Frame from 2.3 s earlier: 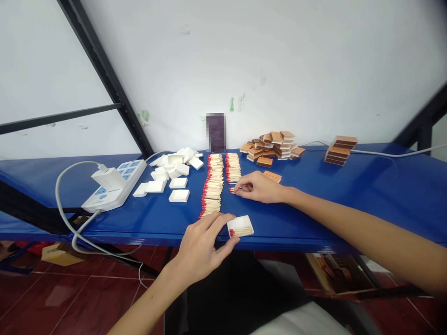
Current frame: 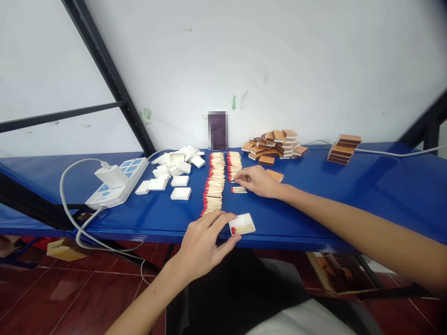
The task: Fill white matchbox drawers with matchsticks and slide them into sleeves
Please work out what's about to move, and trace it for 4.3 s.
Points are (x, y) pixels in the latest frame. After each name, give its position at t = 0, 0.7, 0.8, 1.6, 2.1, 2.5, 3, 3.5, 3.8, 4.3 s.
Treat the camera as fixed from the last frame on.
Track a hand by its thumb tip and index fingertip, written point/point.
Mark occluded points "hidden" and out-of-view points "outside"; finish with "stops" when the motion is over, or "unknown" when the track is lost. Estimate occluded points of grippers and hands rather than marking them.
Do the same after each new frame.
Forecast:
right hand: (237, 181)/(235, 184) (235, 181)/(234, 185) (236, 182)/(235, 185) (237, 181)/(237, 184) (238, 180)/(239, 184) (237, 187)/(238, 188) (237, 190)/(241, 195) (239, 190)/(242, 193) stops

